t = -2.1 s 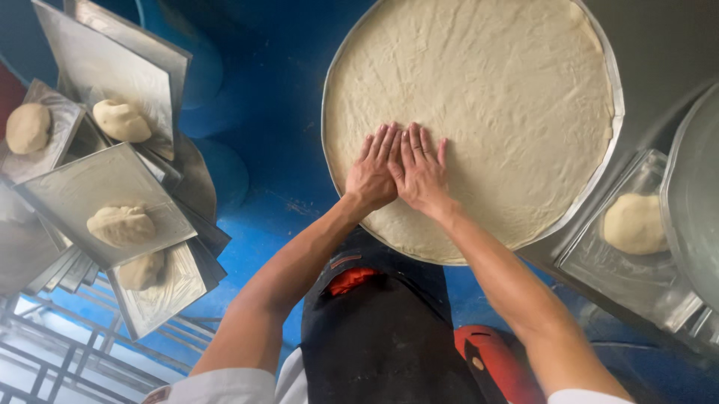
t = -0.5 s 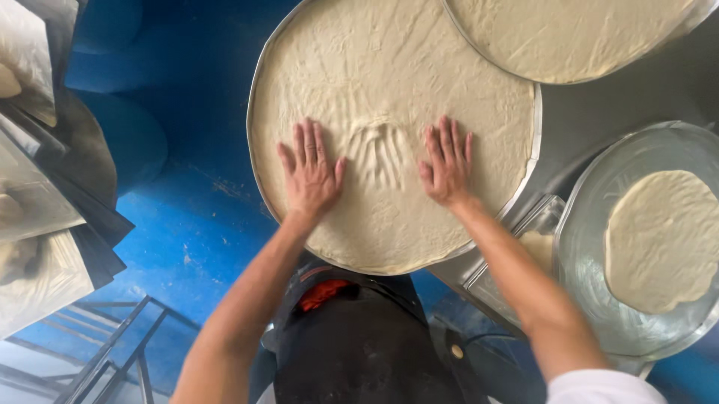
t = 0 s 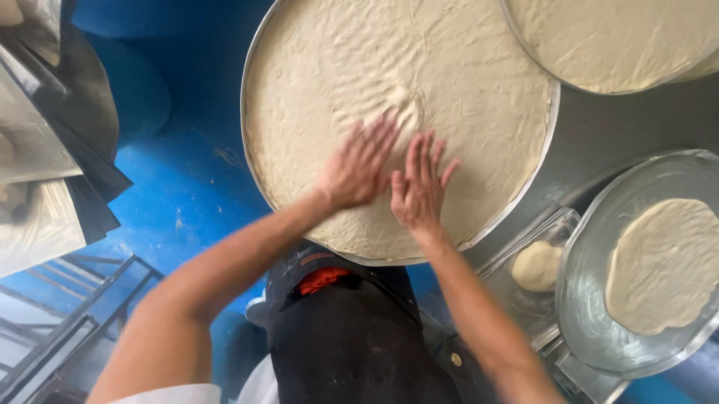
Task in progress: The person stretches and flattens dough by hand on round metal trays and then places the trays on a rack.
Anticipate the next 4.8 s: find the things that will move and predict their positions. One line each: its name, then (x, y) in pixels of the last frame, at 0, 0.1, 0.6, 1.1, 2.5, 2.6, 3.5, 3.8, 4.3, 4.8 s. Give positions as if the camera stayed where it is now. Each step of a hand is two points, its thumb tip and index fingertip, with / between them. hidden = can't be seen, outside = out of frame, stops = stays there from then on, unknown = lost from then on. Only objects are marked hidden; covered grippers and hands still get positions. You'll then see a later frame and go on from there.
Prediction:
round metal tray of flattened dough: (399, 110) (405, 108) (391, 107) (385, 123) (376, 126) (383, 114) (409, 146) (399, 149) (400, 168) (412, 129)
left hand: (387, 157)/(389, 113) (399, 182)/(398, 137) (390, 153)/(390, 106) (395, 116)/(397, 63) (397, 160)/(409, 123) (402, 161)/(413, 121) (416, 137)/(415, 90) (410, 166)/(417, 126) (414, 104)/(416, 67) (407, 107)/(401, 64)
right hand: (396, 168)/(418, 137) (388, 166)/(406, 131) (384, 134)/(396, 103) (386, 89)/(400, 58) (394, 144)/(414, 118) (392, 140)/(416, 111) (417, 147)/(437, 113) (402, 155)/(420, 123) (407, 109)/(420, 77) (429, 114)/(448, 82)

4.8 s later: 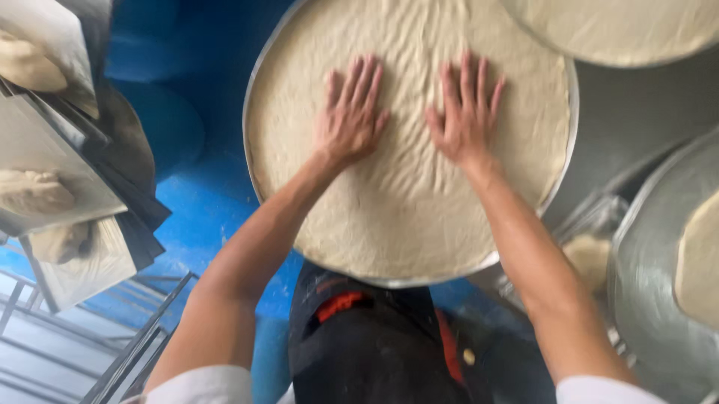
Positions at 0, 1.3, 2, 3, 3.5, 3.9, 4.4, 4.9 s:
round metal tray of flattened dough: (409, 126) (409, 130) (398, 148) (457, 200) (429, 230) (417, 207) (433, 188) (427, 171)
left hand: (396, 104)/(383, 57) (391, 146)/(376, 98) (417, 75)/(426, 29) (336, 330)/(338, 338) (252, 189)/(241, 177) (261, 248)/(274, 254) (423, 221)/(429, 177) (442, 158)/(457, 117)
right hand: (428, 105)/(445, 64) (418, 125)/(443, 87) (416, 56)/(437, 29) (381, 165)/(408, 124) (414, 211)/(439, 177) (447, 167)/(479, 130) (427, 208)/(452, 173) (441, 157)/(460, 126)

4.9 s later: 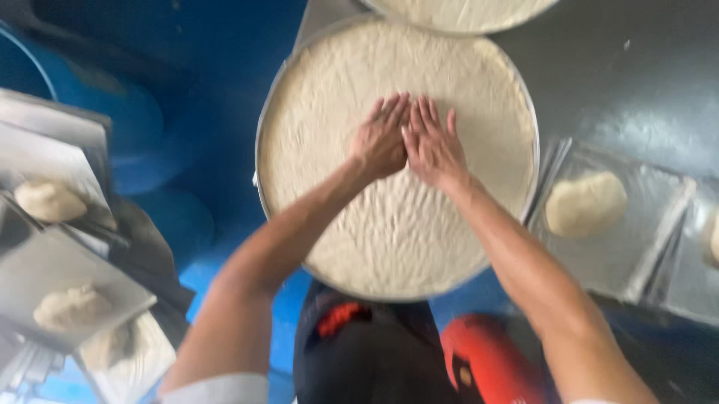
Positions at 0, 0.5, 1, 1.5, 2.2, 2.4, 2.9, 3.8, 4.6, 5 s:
round metal tray of flattened dough: (397, 157) (392, 187) (399, 175) (400, 184) (407, 195) (411, 192) (402, 210) (416, 211) (404, 187) (398, 202)
left hand: (405, 143)/(408, 109) (394, 127)/(386, 92) (409, 147)/(408, 107) (403, 126)/(400, 89) (372, 121)/(351, 89) (369, 135)/(347, 103) (374, 178)/(362, 142) (392, 237)/(389, 199) (444, 218)/(438, 174) (391, 155)/(382, 116)
right hand: (404, 143)/(414, 116) (416, 125)/(430, 95) (404, 134)/(416, 103) (397, 108)/(402, 76) (379, 103)/(384, 67) (374, 109)/(379, 75) (368, 173)/(377, 132) (392, 231)/(398, 201) (463, 183)/(471, 158) (476, 200)/(500, 174)

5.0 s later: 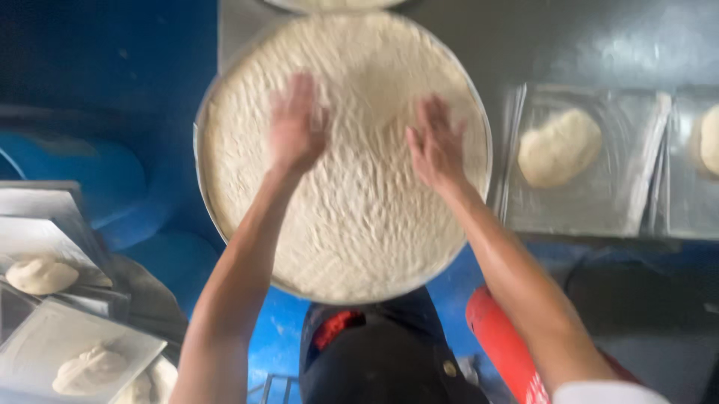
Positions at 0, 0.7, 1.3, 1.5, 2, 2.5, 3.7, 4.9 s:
round metal tray of flattened dough: (343, 155) (363, 149) (362, 153) (351, 142) (350, 165) (353, 187) (366, 186) (370, 203)
left hand: (318, 110)/(297, 75) (267, 270)/(262, 266) (347, 168)/(326, 132) (340, 151)/(328, 118) (334, 120)/(324, 88) (297, 162)/(270, 131) (362, 127)/(354, 92) (366, 149)/(363, 113)
right hand: (416, 131)/(434, 100) (369, 81)/(366, 40) (345, 160)/(353, 120) (338, 157)/(344, 124) (325, 124)/(330, 95) (361, 146)/(369, 108) (360, 94)/(367, 59) (369, 139)/(371, 106)

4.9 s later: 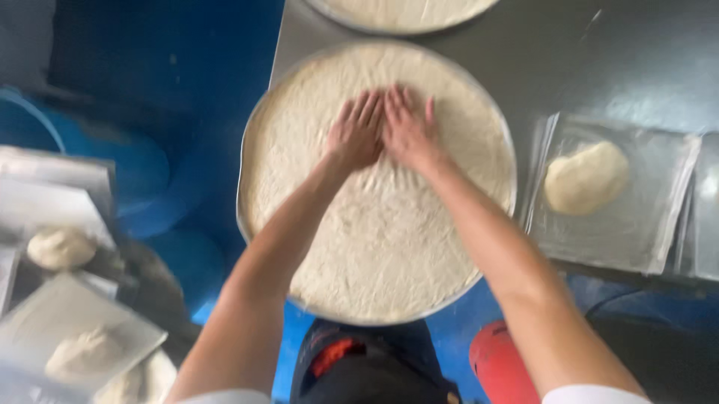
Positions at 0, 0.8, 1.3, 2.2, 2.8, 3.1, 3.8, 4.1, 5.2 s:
round metal tray of flattened dough: (376, 182) (392, 178) (412, 174) (422, 172) (398, 200) (445, 199) (435, 270) (443, 269) (222, 384)
left hand: (379, 127)/(380, 93) (373, 115)/(356, 82) (485, 201)/(476, 162) (450, 140)/(426, 123) outside/(319, 398) (342, 323)/(348, 297) (366, 331)/(367, 312) (377, 346)/(378, 317) outside
right hand: (383, 118)/(388, 89) (465, 119)/(452, 98) (509, 284)/(497, 278) (491, 255)/(485, 244) (492, 258)/(494, 238) (530, 255)/(534, 228) (408, 342)/(382, 327) (403, 334)/(372, 328) (308, 273)/(290, 258)

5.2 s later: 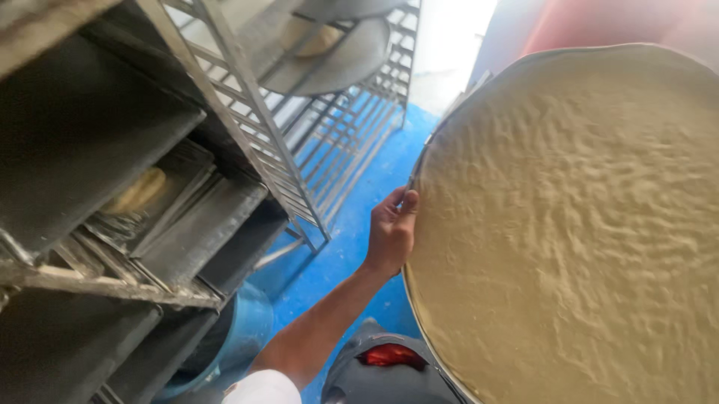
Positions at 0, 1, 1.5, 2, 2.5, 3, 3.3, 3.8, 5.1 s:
round metal tray of flattened dough: (595, 247) outside outside hidden hidden hidden hidden hidden hidden
left hand: (416, 190)/(426, 195) (269, 102)/(271, 88) (255, 169)/(275, 171) (356, 189)/(373, 191) (456, 297)/(466, 303) (539, 331)/(538, 329) (553, 342)/(548, 337) (613, 308)/(601, 309) (635, 307)/(646, 296)
right hand: (687, 358)/(682, 330) outside outside (457, 222)/(449, 221) (605, 400)/(604, 393) outside outside outside outside

